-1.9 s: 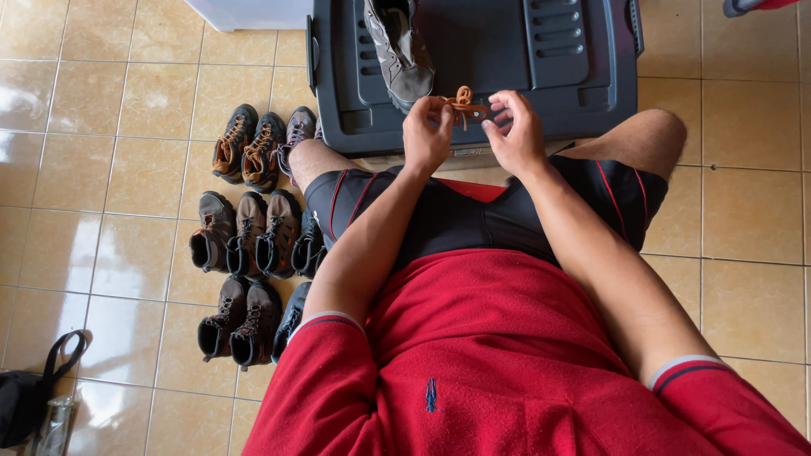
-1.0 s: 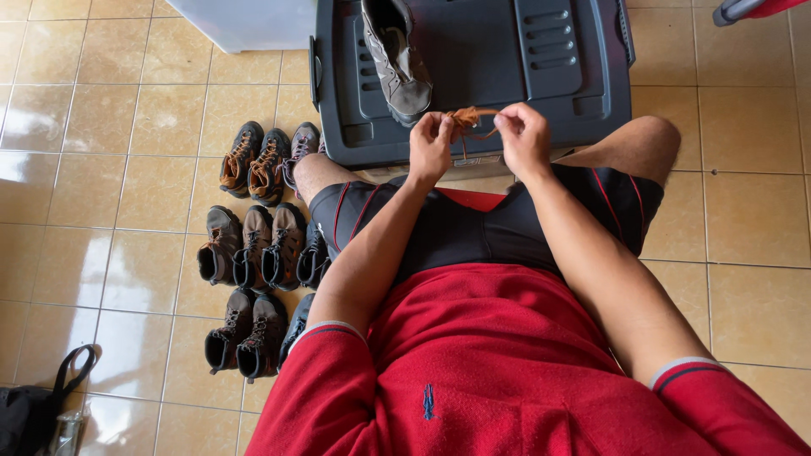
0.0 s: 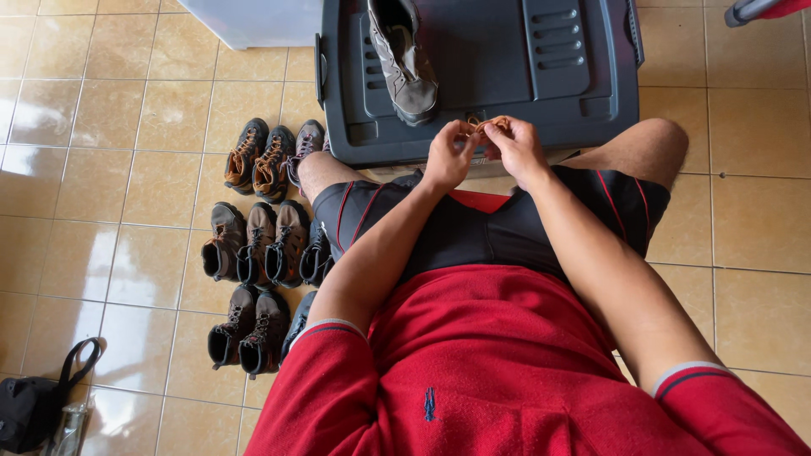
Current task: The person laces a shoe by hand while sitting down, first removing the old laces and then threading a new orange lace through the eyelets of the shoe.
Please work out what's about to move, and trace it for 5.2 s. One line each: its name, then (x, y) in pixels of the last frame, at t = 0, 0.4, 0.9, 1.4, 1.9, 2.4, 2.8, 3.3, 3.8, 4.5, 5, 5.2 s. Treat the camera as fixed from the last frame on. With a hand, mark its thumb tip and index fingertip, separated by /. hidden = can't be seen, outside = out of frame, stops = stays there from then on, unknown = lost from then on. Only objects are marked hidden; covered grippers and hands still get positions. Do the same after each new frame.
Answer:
orange shoelace: (483, 127) (479, 129) (470, 126) (470, 131) (478, 126) (506, 108) (462, 121) (485, 128) (492, 129) (509, 118) stops
left hand: (478, 135)/(477, 135) (472, 132)/(472, 131) (457, 130)/(459, 128) (461, 128)/(463, 128) (454, 129)/(456, 130) (455, 119)/(455, 122) (453, 116)/(460, 122) (463, 129)/(468, 134) (462, 122)/(466, 124) (461, 125)/(465, 128) (466, 131)/(467, 138) (467, 130)/(470, 137)
right hand: (483, 123)/(480, 128) (485, 119)/(485, 131) (483, 128)/(486, 113) (475, 135)/(477, 129) (508, 111)/(504, 116) (568, 78)/(561, 87) (494, 121)/(488, 74) (515, 110)/(501, 113) (489, 137)/(484, 105) (527, 109)/(531, 81) (534, 101)/(528, 92) (502, 128)/(502, 95)

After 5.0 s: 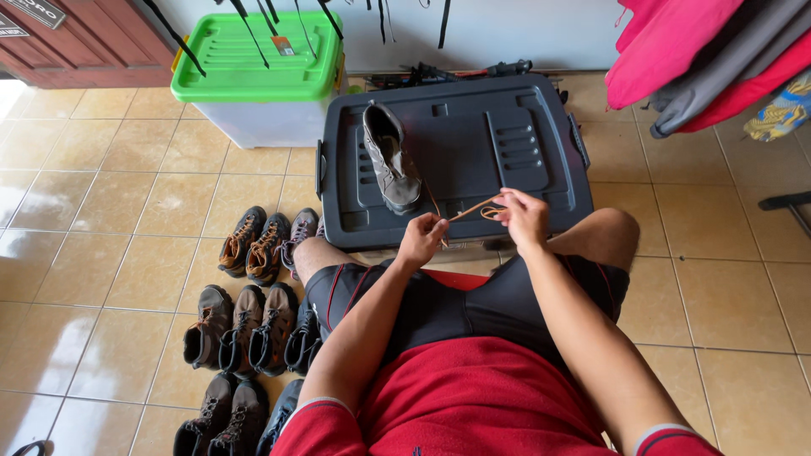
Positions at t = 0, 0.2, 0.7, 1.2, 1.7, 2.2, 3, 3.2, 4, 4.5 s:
orange shoelace: (485, 209) (480, 207) (486, 211) (473, 234) (484, 215) (500, 211) (505, 207) (511, 203) (507, 205) (495, 204)
left hand: (447, 222)/(449, 229) (448, 222)/(451, 227) (446, 221)/(449, 228) (446, 223)/(450, 228) (447, 221)/(451, 231) (452, 224)/(455, 231) (436, 214)/(436, 228) (422, 209)/(424, 222) (446, 225)/(448, 220) (412, 193)/(393, 183)
right hand: (504, 198)/(498, 191) (478, 220)/(476, 193) (507, 200)/(504, 197) (476, 210)/(475, 214) (501, 199)/(493, 201) (468, 217)/(465, 218) (573, 160)/(562, 165) (615, 129)/(603, 132) (449, 226)/(445, 222) (512, 190)/(510, 190)

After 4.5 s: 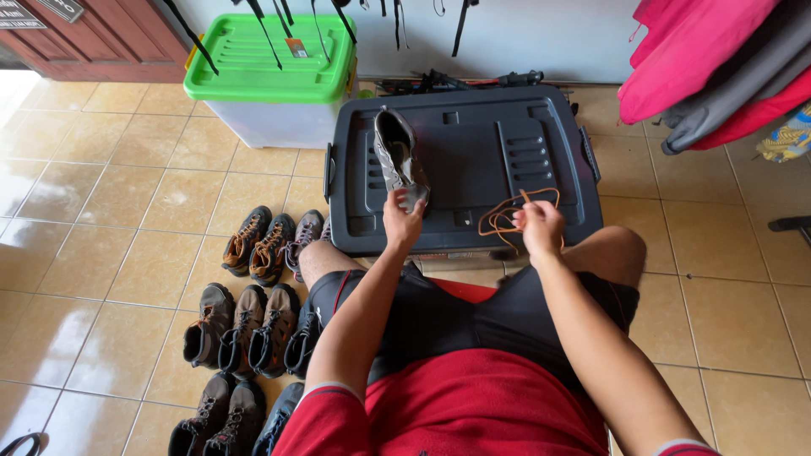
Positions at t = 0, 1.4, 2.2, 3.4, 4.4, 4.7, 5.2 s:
orange shoelace: (507, 217) (516, 221) (528, 218) (495, 256) (507, 216) (501, 216) (491, 217)
grey hiking shoe: (400, 160) (443, 195) (442, 186) (442, 186) (439, 188) stops
left hand: (425, 202)/(406, 190) (458, 231)/(424, 210) (441, 219)/(439, 211) (364, 149)/(350, 104) (435, 227)/(433, 219) (432, 222)/(431, 217) (429, 212)/(428, 208)
right hand: (526, 203)/(523, 203) (522, 208)/(521, 210) (462, 217)/(459, 217) (764, 186)/(730, 147) (463, 218)/(461, 219) (451, 211)/(449, 211) (431, 216)/(423, 211)

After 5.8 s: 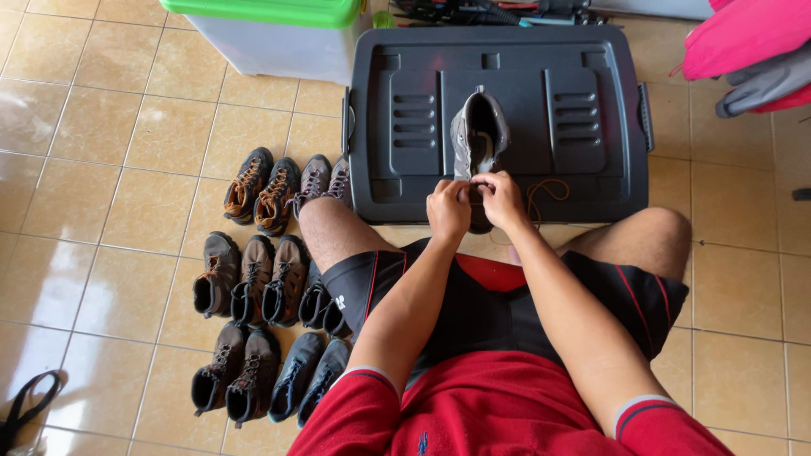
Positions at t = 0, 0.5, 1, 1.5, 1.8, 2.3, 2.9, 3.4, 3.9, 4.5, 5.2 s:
orange shoelace: (539, 193) (535, 187) (536, 188) (539, 194) (539, 195) (543, 197) (544, 196) (534, 192) (525, 220) (546, 193) (544, 196)
left hand: (465, 189)/(469, 185) (465, 188)/(466, 183) (463, 189)/(463, 186) (465, 189)/(463, 189) (467, 191)/(469, 190) (471, 195)/(474, 189) (475, 197)/(478, 182) (472, 196)/(478, 182) (490, 166)/(488, 154) (471, 174)/(473, 170) (478, 186)/(477, 185)
right hand: (479, 185)/(471, 179) (471, 184)/(466, 177) (469, 184)/(464, 178) (469, 187)/(463, 180) (473, 186)/(466, 181) (476, 191)/(469, 189) (489, 183)/(488, 183) (580, 120)/(577, 116) (505, 175)/(502, 175) (488, 187)/(492, 179) (486, 188)/(482, 173)

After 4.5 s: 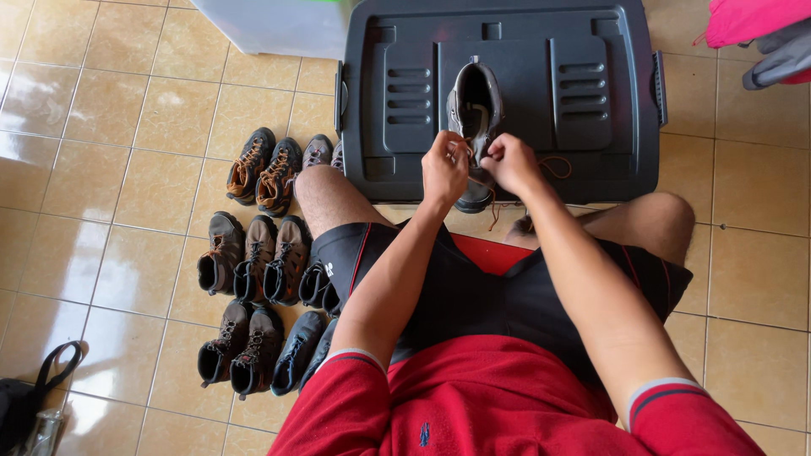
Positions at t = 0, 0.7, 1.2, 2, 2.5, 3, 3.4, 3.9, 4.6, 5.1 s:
orange shoelace: (542, 166) (539, 169) (549, 168) (549, 171) (549, 170) (548, 170) (549, 170) (508, 158) (543, 161) (554, 163)
left hand: (462, 146)/(463, 141) (470, 159)/(470, 158) (477, 163)/(478, 161) (480, 160)/(482, 162) (480, 160)/(482, 162) (483, 161)/(487, 161) (482, 164)/(490, 157) (484, 168)/(483, 158) (481, 170)/(483, 156) (483, 178)/(482, 160)
right hand: (484, 161)/(488, 153) (479, 161)/(474, 145) (486, 152)/(492, 144) (497, 154)/(497, 150) (495, 154)/(496, 150) (499, 156)/(495, 152) (494, 163)/(495, 157) (538, 135)/(533, 139) (680, 131)/(675, 104) (493, 162)/(493, 159)

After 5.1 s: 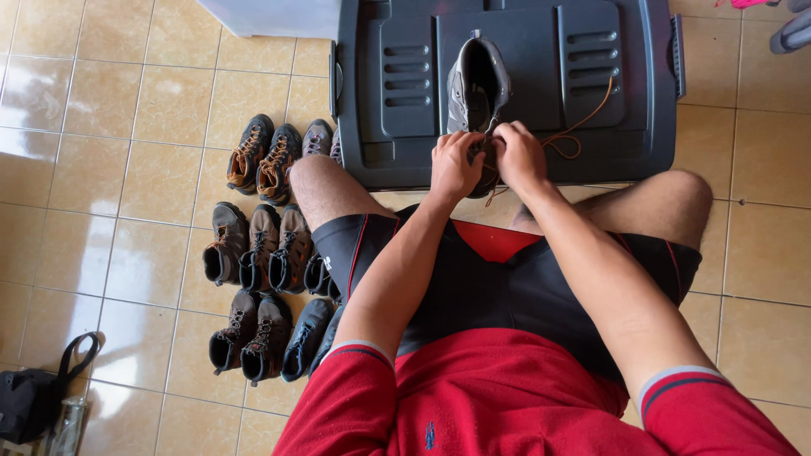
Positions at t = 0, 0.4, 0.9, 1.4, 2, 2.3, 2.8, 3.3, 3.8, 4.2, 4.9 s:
orange shoelace: (559, 139) (539, 136) (545, 139) (548, 136) (560, 137) (558, 136) (565, 135) (561, 130) stops
left hand: (484, 158)/(483, 139) (485, 159)/(483, 139) (485, 158)/(484, 140) (484, 162)/(483, 141) (483, 164)/(482, 142) (483, 163)/(483, 143) (468, 142)/(472, 134) (471, 154)/(470, 141) (507, 169)/(510, 161) (500, 166)/(507, 162) (474, 151)/(471, 139)
right hand: (495, 140)/(494, 137) (567, 100)/(566, 101) (559, 151)/(567, 119) (571, 139)/(599, 120) (596, 148)/(604, 131) (586, 136)/(581, 133) (540, 186)/(549, 182) (589, 131)/(584, 127) (525, 158)/(528, 154) (524, 161)/(528, 154) (506, 142)/(502, 139)

